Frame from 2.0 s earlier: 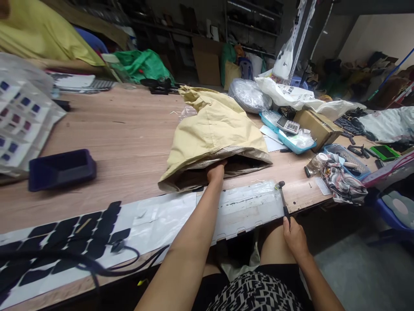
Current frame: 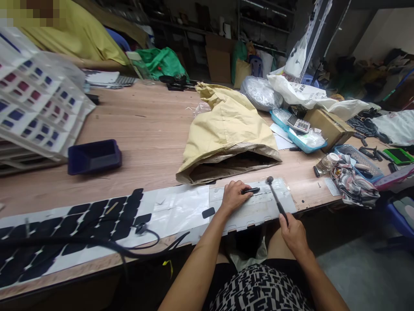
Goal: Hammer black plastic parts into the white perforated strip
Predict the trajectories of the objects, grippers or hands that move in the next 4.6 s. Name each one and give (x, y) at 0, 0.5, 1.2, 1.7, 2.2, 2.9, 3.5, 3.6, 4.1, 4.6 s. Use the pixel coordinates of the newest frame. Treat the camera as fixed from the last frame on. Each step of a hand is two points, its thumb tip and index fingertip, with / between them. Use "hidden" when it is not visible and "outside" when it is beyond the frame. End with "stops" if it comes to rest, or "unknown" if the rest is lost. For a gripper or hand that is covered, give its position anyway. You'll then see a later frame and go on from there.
small hammer with black handle: (278, 200) (293, 203) (293, 203) (292, 202) (293, 203) (292, 204) (269, 204) (269, 203) (277, 200) (292, 203)
slim black plastic part: (251, 190) (251, 201) hidden hidden hidden hidden hidden hidden hidden hidden
slim black plastic part: hidden hidden hidden hidden (252, 183) (251, 189) (251, 189) (252, 190) (251, 188) (254, 205)
left hand: (252, 192)/(252, 190) (254, 204)/(253, 200) (260, 187)/(258, 185) (263, 162)/(258, 162) (248, 186)/(247, 184) (251, 191)/(251, 187) (251, 191)/(251, 188) (251, 192)/(251, 188) (251, 192)/(251, 188) (255, 207)/(255, 203)
right hand: (281, 216)/(282, 222) (294, 216)/(294, 223) (294, 217)/(293, 224) (294, 216)/(293, 224) (294, 216)/(293, 224) (292, 216)/(291, 226) (274, 218)/(276, 224) (274, 218)/(276, 224) (281, 215)/(283, 221) (293, 216)/(293, 223)

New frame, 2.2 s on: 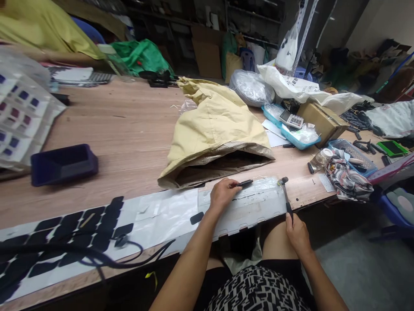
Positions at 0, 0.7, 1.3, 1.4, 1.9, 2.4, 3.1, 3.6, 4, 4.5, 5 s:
small hammer with black handle: (287, 201) (286, 202) (262, 204) (262, 203) (271, 199) (287, 201) (287, 200) (287, 200) (287, 201) (285, 202) (263, 205)
slim black plastic part: (244, 183) (243, 189) (243, 189) (244, 190) (243, 189) (246, 206) hidden hidden hidden hidden hidden
left hand: (240, 186)/(239, 184) (243, 191)/(243, 187) (244, 192)/(244, 188) (244, 192)/(244, 188) (244, 192)/(244, 188) (246, 208)/(247, 204) (228, 191)/(227, 186) (199, 164)/(199, 163) (237, 196)/(238, 193) (242, 193)/(242, 190) (242, 195)/(242, 191)
right hand: (288, 215)/(288, 222) (286, 215)/(286, 224) (268, 219)/(270, 224) (267, 218)/(270, 223) (275, 214)/(277, 220) (288, 215)/(288, 221) (288, 214)/(288, 221) (288, 214)/(288, 221) (288, 214)/(287, 221) (287, 215)/(286, 223) (269, 220)/(269, 227)

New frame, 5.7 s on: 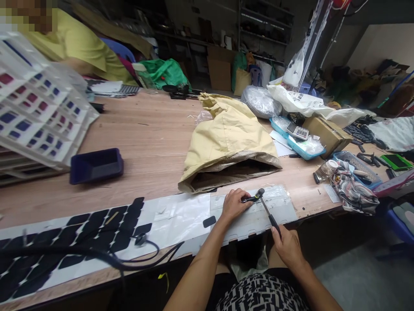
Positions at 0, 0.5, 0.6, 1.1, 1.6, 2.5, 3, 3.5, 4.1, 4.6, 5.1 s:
small hammer with black handle: (269, 213) (268, 210) (266, 211) (287, 208) (296, 209) (296, 209) (295, 209) (296, 208) (295, 211) (294, 209) (273, 212)
slim black plastic part: (250, 199) (251, 198) (250, 198) (251, 198) (259, 262) hidden hidden hidden hidden hidden hidden
left hand: (251, 201)/(250, 198) (251, 201)/(251, 198) (251, 201)/(251, 198) (251, 200)/(251, 197) (258, 267)/(260, 264) (221, 168)/(211, 173) (216, 171)/(210, 173) unknown
right hand: (274, 228)/(275, 235) (273, 226)/(275, 234) (271, 227)/(273, 234) (291, 223)/(291, 230) (296, 223)/(296, 229) (297, 223)/(295, 230) (296, 223)/(295, 229) (296, 223)/(294, 228) (296, 223)/(295, 231) (294, 224)/(292, 229) (279, 227)/(278, 230)

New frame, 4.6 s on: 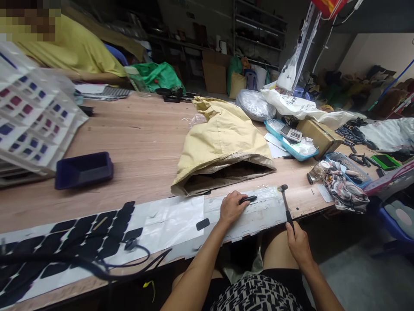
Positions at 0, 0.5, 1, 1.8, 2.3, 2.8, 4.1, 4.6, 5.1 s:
small hammer with black handle: (287, 209) (267, 212) (263, 214) (293, 206) (292, 206) stops
slim black plastic part: (248, 199) (248, 199) (247, 198) (251, 245) hidden hidden hidden hidden hidden
short black plastic piece: hidden hidden hidden hidden hidden hidden (299, 181) (307, 186) (307, 186)
left hand: (247, 200)/(248, 197) (247, 200)/(248, 197) (248, 200)/(249, 197) (248, 246)/(252, 240) (211, 187)/(209, 185) (205, 182)/(200, 186) (217, 179)/(214, 180) (216, 179)/(206, 186) (221, 179)/(215, 183)
right hand: (288, 223)/(286, 229) (272, 227)/(272, 230) (269, 227)/(269, 232) (293, 220)/(292, 225) (293, 220)/(293, 225) (293, 221)/(292, 226) stops

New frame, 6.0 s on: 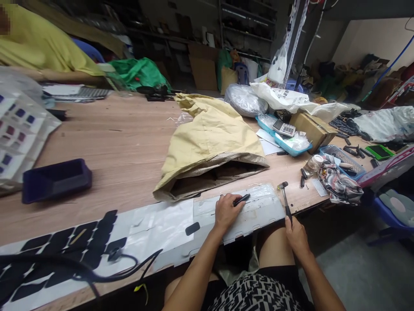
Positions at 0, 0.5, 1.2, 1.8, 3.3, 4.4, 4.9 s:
small hammer with black handle: (287, 205) (263, 211) (257, 215) (280, 206) (280, 206) (266, 210) (261, 211)
left hand: (243, 202)/(242, 198) (243, 201)/(244, 198) (243, 201)/(244, 198) (245, 205)/(246, 201) (237, 194)/(234, 196) (242, 201)/(242, 198) (242, 201)/(242, 198)
right hand: (288, 218)/(286, 224) (269, 225)/(269, 229) (264, 229)/(266, 231) (282, 220)/(283, 225) (282, 219)/(282, 225) (270, 226)/(271, 230) (266, 226)/(268, 230)

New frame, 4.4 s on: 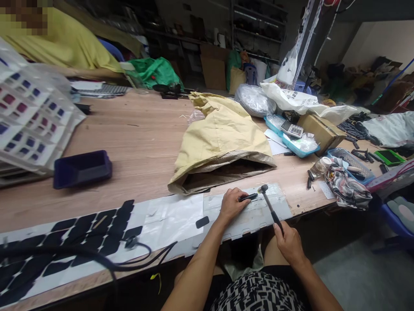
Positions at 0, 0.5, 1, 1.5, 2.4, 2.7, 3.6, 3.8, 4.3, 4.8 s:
small hammer with black handle: (272, 209) (267, 210) (285, 206) (292, 205) (293, 205) (293, 205) (287, 207) (271, 208) (268, 208) (281, 205)
slim black plastic part: (248, 197) (247, 196) (248, 197) (249, 235) hidden hidden hidden hidden hidden hidden
left hand: (249, 199)/(249, 196) (249, 199)/(249, 196) (249, 199)/(249, 196) (248, 236)/(249, 233) (195, 182)/(188, 182) (199, 179)/(193, 183) (249, 198)/(249, 195) stops
right hand: (276, 225)/(276, 229) (272, 225)/(273, 229) (288, 220)/(289, 224) (293, 219)/(294, 225) (293, 219)/(293, 224) (293, 219)/(292, 225) (287, 220)/(287, 228) (276, 223)/(277, 228) (273, 223)/(274, 227) (284, 220)/(286, 224)

